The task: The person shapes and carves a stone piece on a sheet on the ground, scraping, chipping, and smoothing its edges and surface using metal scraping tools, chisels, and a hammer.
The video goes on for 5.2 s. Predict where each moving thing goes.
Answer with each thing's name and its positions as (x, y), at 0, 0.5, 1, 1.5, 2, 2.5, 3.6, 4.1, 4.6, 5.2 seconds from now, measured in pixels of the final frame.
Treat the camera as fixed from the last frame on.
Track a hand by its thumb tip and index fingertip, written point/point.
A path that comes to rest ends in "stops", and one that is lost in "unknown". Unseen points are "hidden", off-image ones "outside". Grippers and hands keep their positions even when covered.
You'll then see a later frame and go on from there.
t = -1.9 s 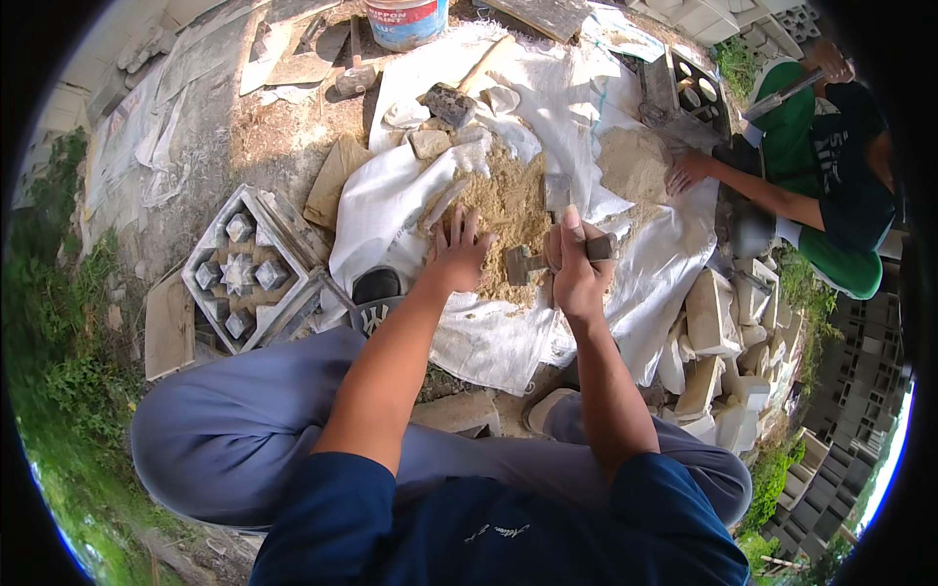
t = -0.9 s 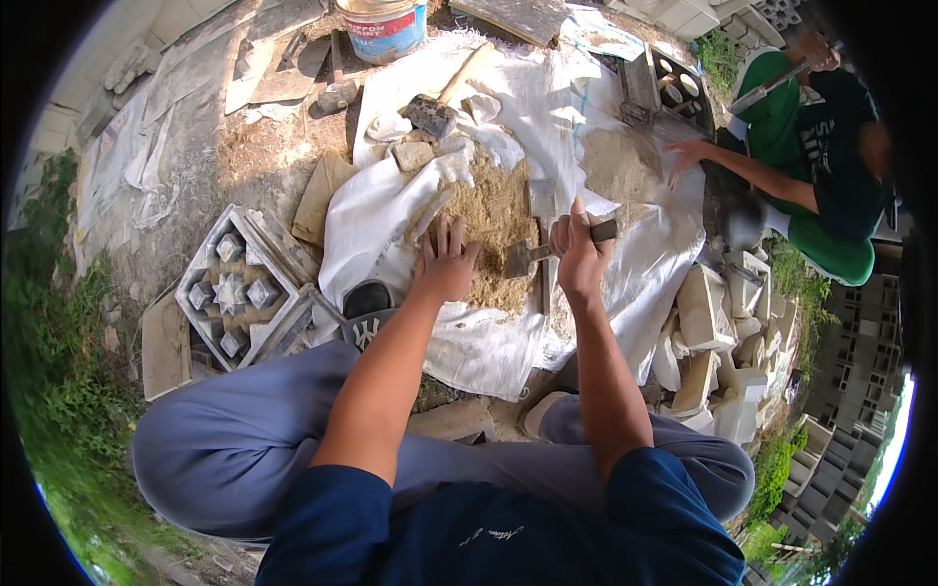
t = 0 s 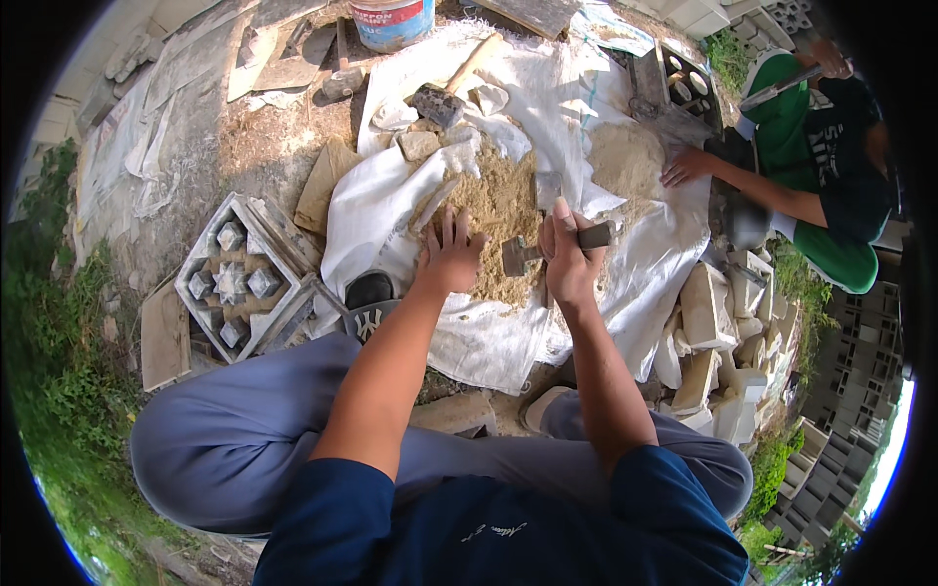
metal hammer with flat block head: (548, 249) (533, 249) (551, 244) (567, 243) (569, 244) (579, 247) (580, 209) stops
small trowel with wooden handle: hidden hidden hidden hidden hidden hidden (429, 259) (429, 259) (459, 257) (554, 257)
narrow stone strip: (432, 205) (432, 205) (432, 205) (432, 205) (432, 205) (432, 205) (485, 164) (435, 197) (445, 193) (495, 374)
left hand: (475, 264)/(480, 239) (478, 265)/(483, 240) (475, 266)/(480, 241) (479, 262)/(482, 237) (476, 265)/(477, 241) (479, 262)/(476, 229) (484, 183)/(488, 146) (442, 206)/(433, 187) (441, 207)/(432, 214) (507, 375)/(521, 335)
right hand: (552, 206)/(548, 243) (533, 208)/(530, 242) (550, 201)/(547, 237) (566, 205)/(563, 240) (584, 208)/(580, 241) (614, 216)/(604, 246) (629, 233)/(619, 228) (560, 208)/(557, 205) (441, 265)/(453, 256) (548, 261)/(550, 265)

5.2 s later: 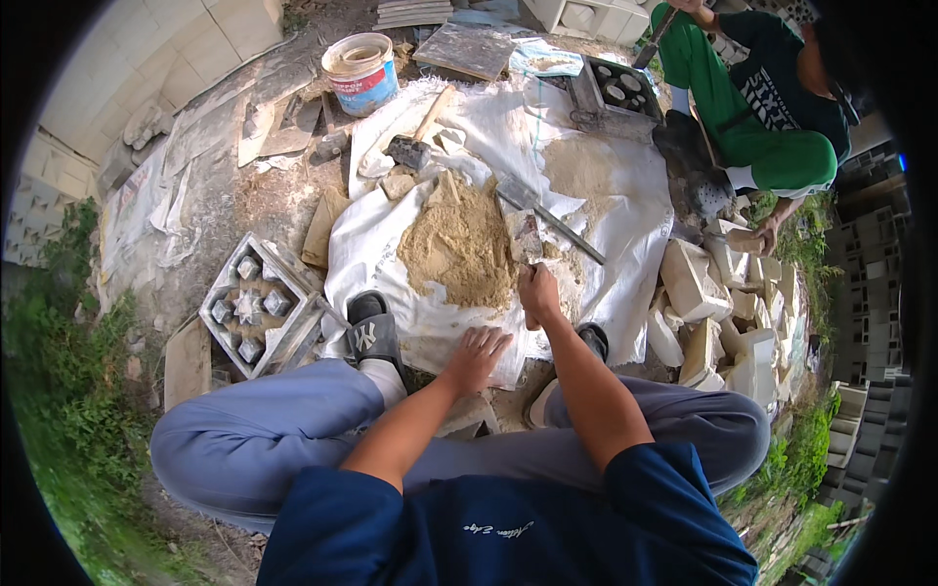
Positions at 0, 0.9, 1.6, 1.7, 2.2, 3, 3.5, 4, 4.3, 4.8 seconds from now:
small trowel with wooden handle: (529, 261) (537, 212) (523, 247) (517, 259) (484, 243) (481, 244) (483, 248) (467, 263) stops
narrow stone strip: (491, 374) (499, 288) (490, 338) (489, 345) (480, 341) (482, 342) (485, 341) (463, 363) stops
white woven sack: (440, 314) (435, 293) (435, 303) (434, 307) (429, 296) stops
left hand: (507, 379)/(511, 336) (503, 297)/(485, 291) (485, 351)/(486, 331) (487, 359)/(486, 336) (487, 350)/(476, 332) (487, 350)/(476, 333) (486, 346)/(478, 328) (449, 304)/(419, 278) (447, 308)/(416, 281) (445, 310)/(416, 281)
right hand: (526, 266)/(530, 272) (534, 216)/(537, 227) (517, 264)/(531, 247) (504, 277)/(519, 251) (486, 273)/(507, 238) (490, 280)/(499, 238) (486, 281)/(498, 241) (476, 294)/(489, 254) (473, 303)/(486, 266) (460, 307)/(480, 268)

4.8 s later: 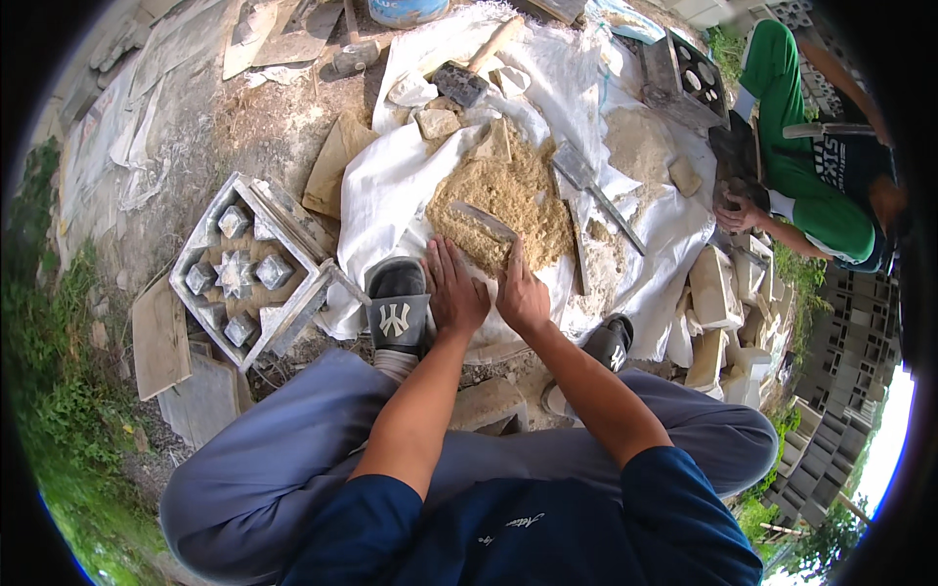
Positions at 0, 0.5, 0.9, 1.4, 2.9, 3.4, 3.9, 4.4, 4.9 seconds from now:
small trowel with wooden handle: (504, 234) (506, 235) (511, 228) (500, 232) (522, 204) (520, 189) (539, 219) (525, 253) (517, 250)
right hand: (493, 277)/(522, 237) (503, 278)/(523, 235) (508, 274)/(527, 230) (509, 274)/(522, 230) (531, 244)/(544, 203) (533, 231)/(542, 190) (531, 260)/(540, 244) (509, 282)/(510, 296) (501, 277)/(502, 292)

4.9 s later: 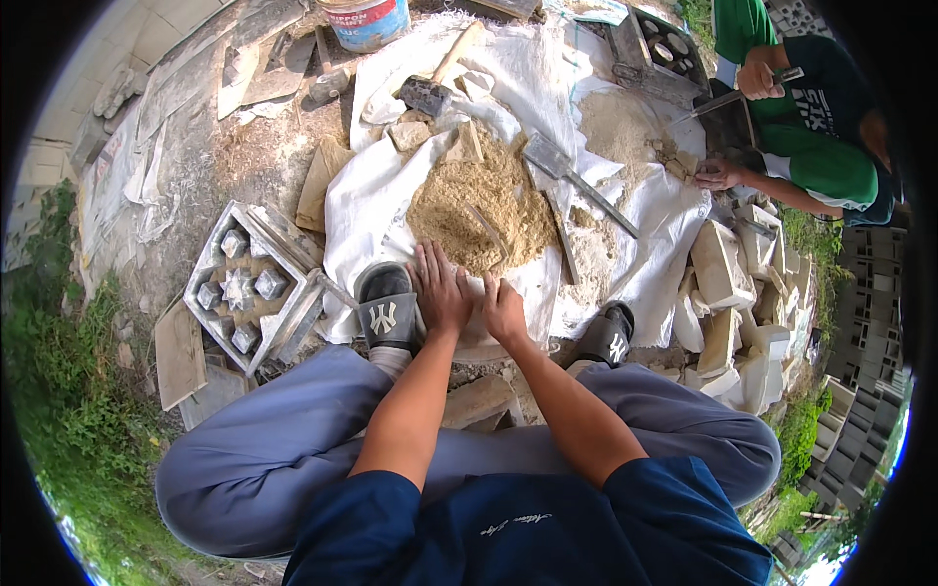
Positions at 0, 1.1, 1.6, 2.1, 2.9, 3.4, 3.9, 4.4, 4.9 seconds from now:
small trowel with wooden handle: (498, 249) (494, 251) (483, 245) (494, 244) (513, 202) (523, 212) (517, 206) (513, 195) (505, 184)
flat grey tile piece: (277, 79) (277, 79) (277, 79) (277, 79) (277, 79) (277, 79) (268, 87) (237, 88) (422, 193)
large steel plastering trowel: (278, 51) (278, 51) (278, 51) (278, 51) (278, 51) (278, 51) (278, 51) (259, 62) (458, 223)
right hand: (484, 277)/(490, 292) (487, 274)/(486, 304) (475, 273)/(476, 296) (478, 269)/(480, 292) (510, 219)/(521, 234) (512, 232)/(535, 236) (507, 232)/(531, 229) (514, 207)/(530, 215) (457, 213)/(471, 188)

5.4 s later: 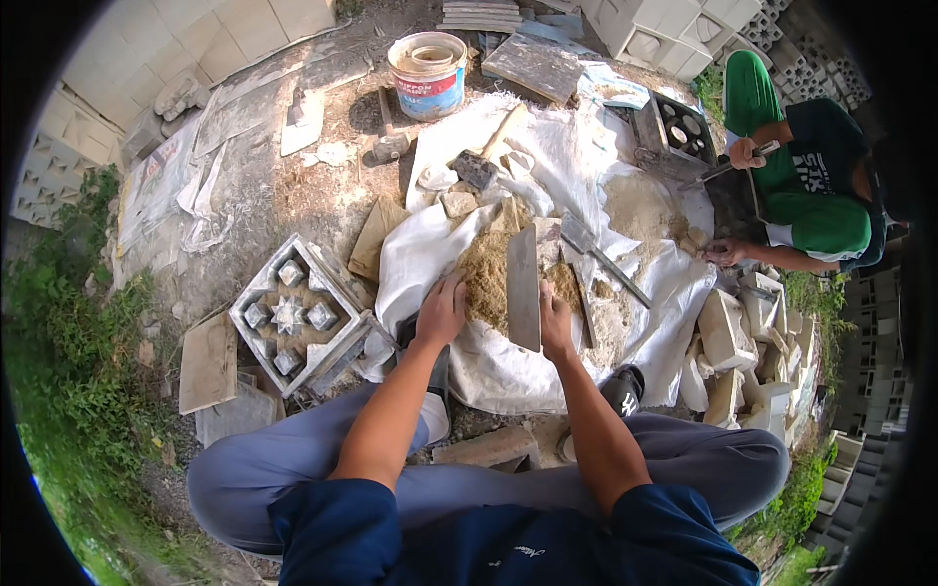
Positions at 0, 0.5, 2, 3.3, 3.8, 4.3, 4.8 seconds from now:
flat grey tile piece: (444, 290) (443, 285) (469, 283) (458, 290) (439, 285) stops
large steel plastering trowel: (523, 287) (517, 292) (499, 285) (503, 288) (512, 283) (537, 291) (538, 302)
left hand: (463, 283)/(460, 266) (462, 285)/(462, 264) (456, 281)/(461, 260) (443, 283)/(444, 262) (439, 286)/(440, 264) (443, 284)/(441, 262) (452, 283)/(448, 262)
right hand: (545, 285)/(533, 312) (541, 293)/(538, 301) (509, 282)/(520, 307) (515, 291)/(522, 318) (532, 287)/(527, 311) (555, 294)/(550, 319) (558, 299)/(562, 313)

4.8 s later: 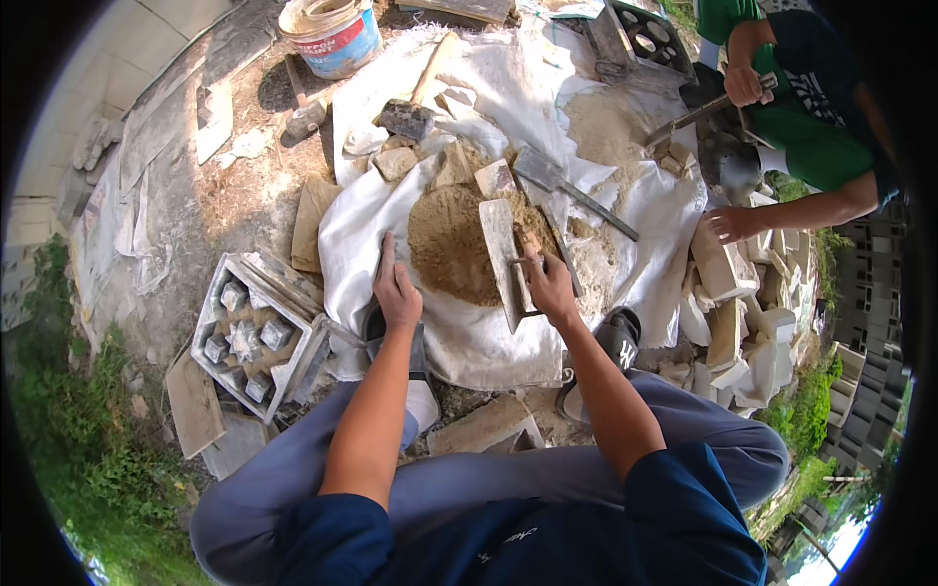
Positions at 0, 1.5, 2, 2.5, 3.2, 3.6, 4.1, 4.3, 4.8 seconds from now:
flat grey tile piece: (391, 271) (393, 269) (400, 263) (407, 260) (405, 263) (411, 267) (425, 267) stops
large steel plastering trowel: (503, 262) (503, 260) (521, 259) (517, 255) (484, 252) (468, 259) (477, 261) (471, 263) (469, 258)
right hand: (527, 251)/(534, 263) (513, 241)/(512, 254) (523, 246)/(527, 256) (526, 238)/(532, 251) (492, 236)/(507, 258) (475, 243)/(489, 267) stops

